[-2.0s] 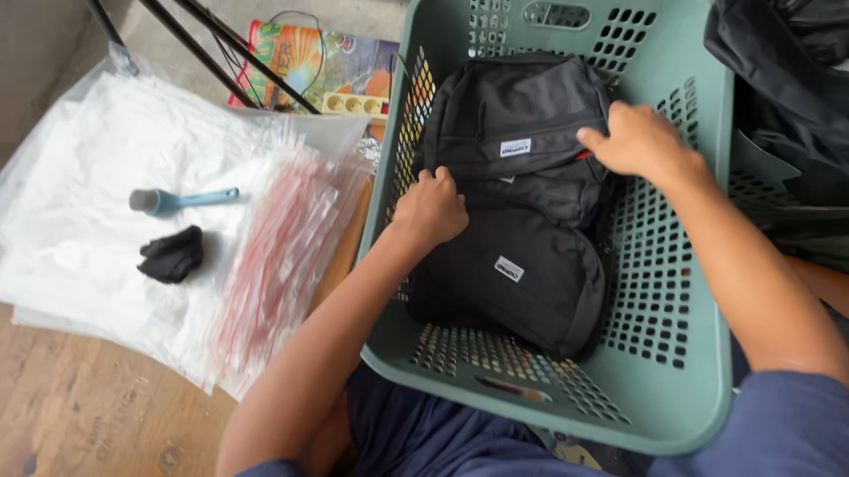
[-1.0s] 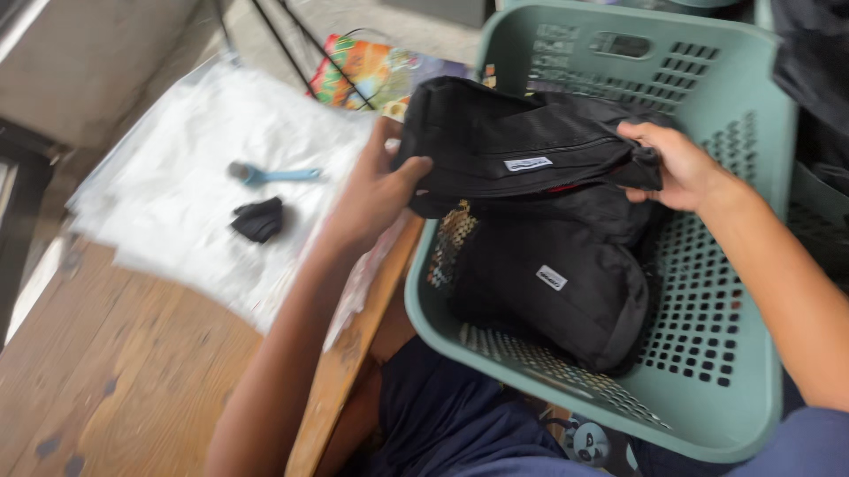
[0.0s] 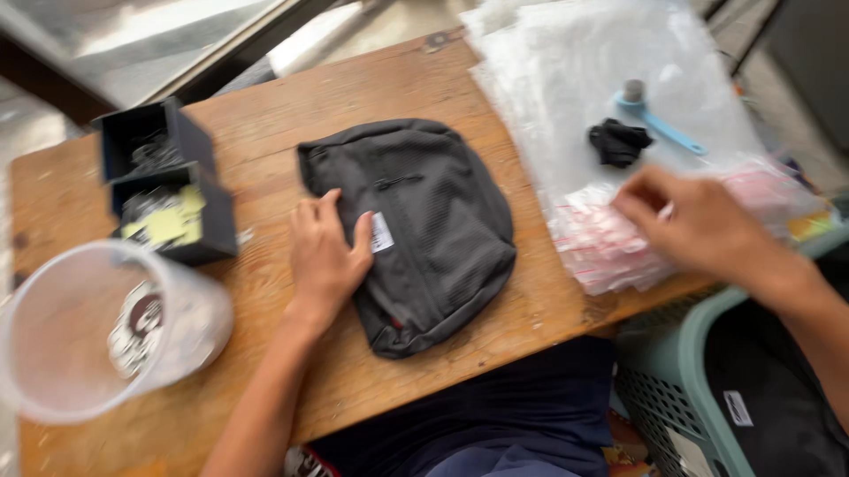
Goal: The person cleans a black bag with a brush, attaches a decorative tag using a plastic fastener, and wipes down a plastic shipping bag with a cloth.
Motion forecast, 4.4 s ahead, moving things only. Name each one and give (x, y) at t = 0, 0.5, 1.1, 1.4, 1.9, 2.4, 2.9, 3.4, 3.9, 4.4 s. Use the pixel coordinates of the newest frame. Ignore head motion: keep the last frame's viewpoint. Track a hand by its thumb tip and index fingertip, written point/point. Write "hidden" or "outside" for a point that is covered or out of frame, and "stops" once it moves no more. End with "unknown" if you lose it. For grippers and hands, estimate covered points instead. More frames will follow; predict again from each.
light blue brush: (655, 122) (642, 110) (404, 221) (363, 127) (428, 241) (426, 241) (424, 242) (404, 288) (387, 150) (408, 138)
left hand: (367, 217)/(337, 192) (367, 236)/(358, 195) (367, 241)/(358, 207) (364, 240)/(353, 206) (365, 241)/(353, 225) (363, 264)/(369, 248) (383, 291)/(381, 269) (374, 285)/(373, 269) (375, 291)/(368, 270) (373, 292)/(363, 273)
right hand: (618, 206)/(621, 213) (661, 133)/(674, 133) (422, 225)/(412, 212) (371, 136)/(354, 118) (440, 280)/(432, 234) (436, 277)/(432, 237) (435, 277)/(432, 240) (422, 303)/(400, 283) (401, 161)/(398, 161) (415, 143)/(409, 136)

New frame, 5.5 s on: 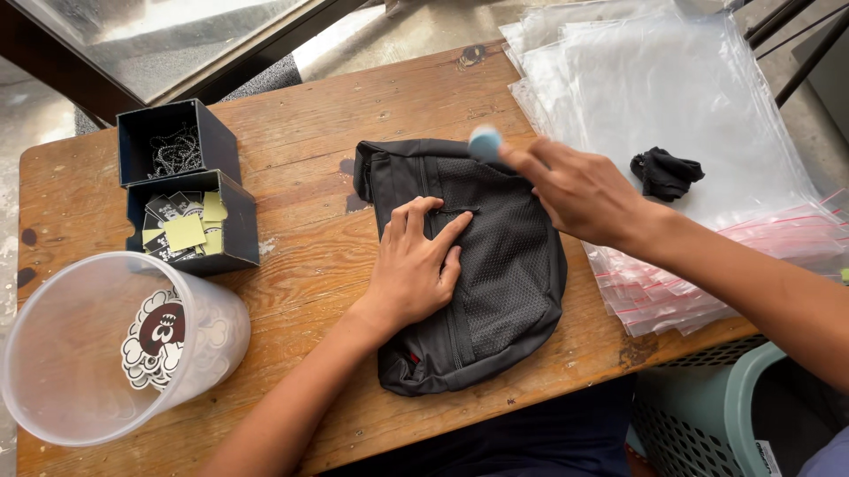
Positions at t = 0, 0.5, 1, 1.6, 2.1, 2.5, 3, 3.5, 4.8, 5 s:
light blue brush: (497, 150) (563, 246) (545, 338) (627, 213) (592, 209) (605, 323) (577, 247) (564, 209) (535, 123) (529, 128)
left hand: (455, 253)/(467, 219) (455, 250)/(468, 216) (454, 251)/(469, 216) (514, 246)/(539, 219) (529, 225)/(553, 223) (522, 219)/(546, 215) (537, 219)/(554, 213) (465, 245)/(466, 223) (465, 251)/(466, 226) (465, 252)/(467, 227)
right hand: (540, 188)/(506, 151) (575, 254)/(567, 241) (551, 335)/(533, 336) (641, 230)/(635, 206) (606, 225)/(593, 211) (632, 344)/(607, 315) (567, 287)/(604, 268) (552, 246)/(563, 237) (520, 172)/(532, 158) (526, 172)/(533, 157)

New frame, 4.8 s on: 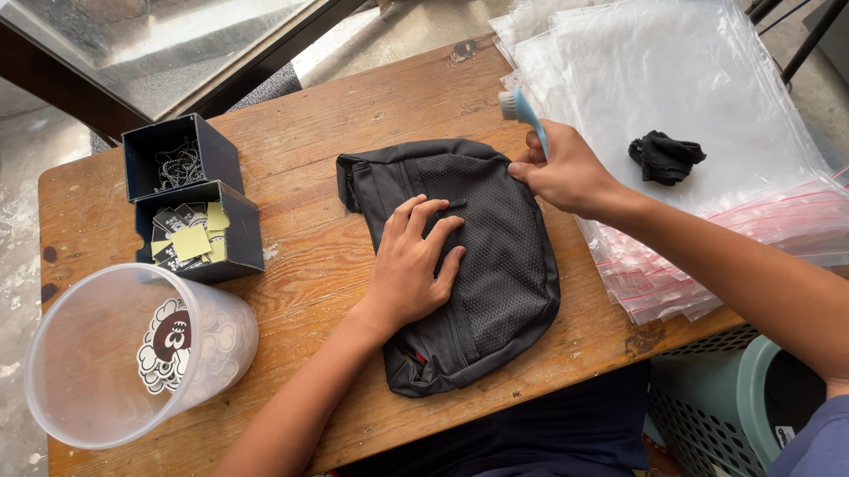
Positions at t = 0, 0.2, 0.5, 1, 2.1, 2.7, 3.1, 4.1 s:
light blue brush: (527, 115) (521, 121) (488, 115) (500, 111) (405, 239) (409, 235) (469, 303) (442, 268)
left hand: (460, 248)/(460, 223) (461, 249)/(462, 224) (460, 250)/(461, 225) (459, 248)/(460, 223) (370, 245)/(367, 211) (378, 246)/(376, 219) (387, 253)/(380, 218) (396, 303)/(383, 307)
right hand: (515, 166)/(526, 151) (521, 165)/(527, 150) (488, 162)/(502, 139) (502, 116)/(520, 127) (419, 247)/(407, 234) (426, 243)/(409, 223) (494, 314)/(478, 301) (457, 313)/(450, 268)

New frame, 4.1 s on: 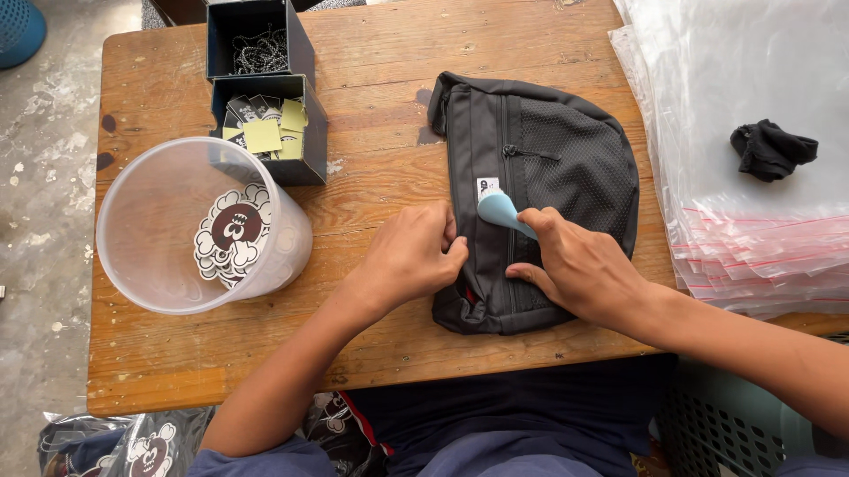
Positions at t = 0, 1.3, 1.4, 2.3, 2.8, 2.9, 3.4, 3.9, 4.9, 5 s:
black waist bag with white label: (533, 205) (534, 197) (534, 197) (531, 199) (543, 185) (534, 156) (505, 173) (521, 219) stops
light blue brush: (511, 217) (498, 264) (497, 191) (587, 274) (704, 194) (790, 117) (616, 38) (542, 107) (511, 336) (513, 288)
left hand: (460, 242)/(446, 243) (458, 253)/(453, 244) (459, 259)/(450, 248) (454, 221)/(475, 201) (398, 209)/(476, 175) (434, 233)/(479, 160) (438, 155)/(440, 186) (447, 191)/(444, 162) (445, 202)/(450, 180) (447, 203)/(456, 181)
right hand: (514, 266)/(521, 219) (518, 276)/(501, 260) (521, 201)/(503, 195) (617, 247)/(609, 248) (674, 161)/(722, 169) (689, 97)/(764, 87) (604, 94)/(621, 86) (546, 121)/(568, 102) (531, 334)/(512, 320) (539, 298)/(514, 273)

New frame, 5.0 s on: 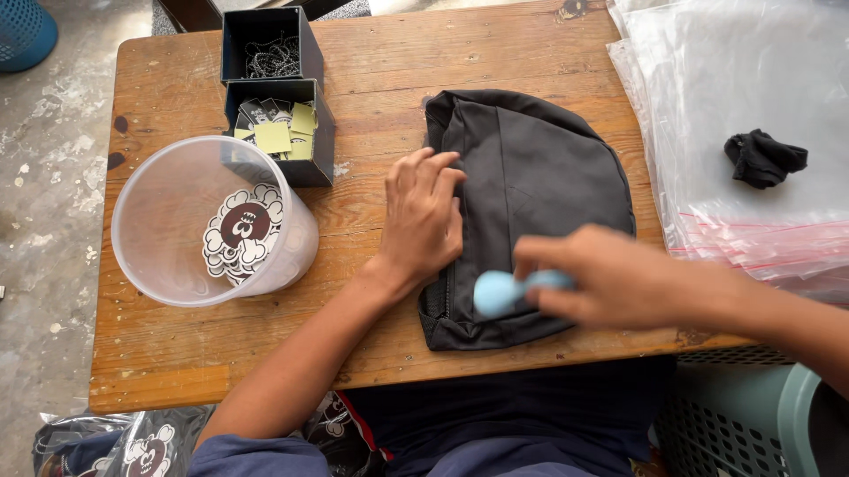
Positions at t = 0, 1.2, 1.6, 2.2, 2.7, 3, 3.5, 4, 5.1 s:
light blue brush: (517, 288) (619, 146) (651, 268) (560, 302) (594, 286) (539, 257) (493, 198) (505, 95) (612, 356)
left hand: (453, 205)/(462, 183) (493, 234)/(528, 196) (491, 237)/(531, 201) (493, 237)/(530, 198) (492, 237)/(529, 197) (493, 232)/(517, 183) (454, 199)/(463, 165) (457, 211)/(459, 170) (456, 213)/(498, 188)
right hand: (543, 297)/(518, 272) (629, 153)/(634, 146) (663, 277)/(667, 273) (578, 326)/(559, 302) (625, 312)/(604, 283) (565, 276)/(540, 243) (517, 215)/(497, 188) (517, 100)/(520, 90) (635, 367)/(617, 354)

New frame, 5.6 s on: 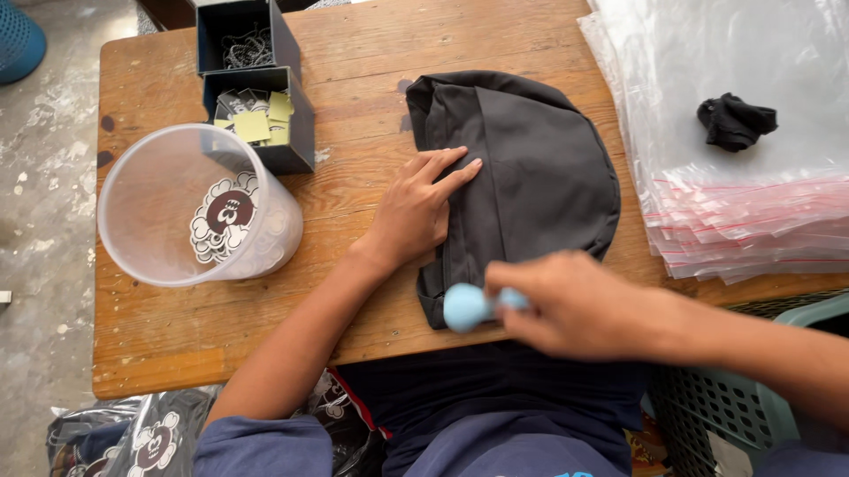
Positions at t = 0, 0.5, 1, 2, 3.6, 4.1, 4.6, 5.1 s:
black waist bag with white label: (515, 192) (511, 201) (518, 193) (484, 196) (502, 207) stops
light blue brush: (484, 305) (451, 183) (421, 150) (695, 31) hidden hidden hidden (681, 47)
maroon and white cartoon tag: (229, 212) (229, 212) (229, 212) (229, 212) (229, 212) (209, 202) (181, 188) (433, 155)
left hand: (438, 197)/(480, 166) (405, 139)/(426, 122) (362, 125)/(381, 123) (495, 229)/(512, 207) (36, 191)/(31, 113) (50, 192)/(32, 116) (23, 202)/(55, 120) (435, 157)/(417, 162)
right hand: (512, 317)/(480, 284) (455, 211)/(477, 183) (448, 186)/(460, 161) (720, 53)/(715, 48) unknown

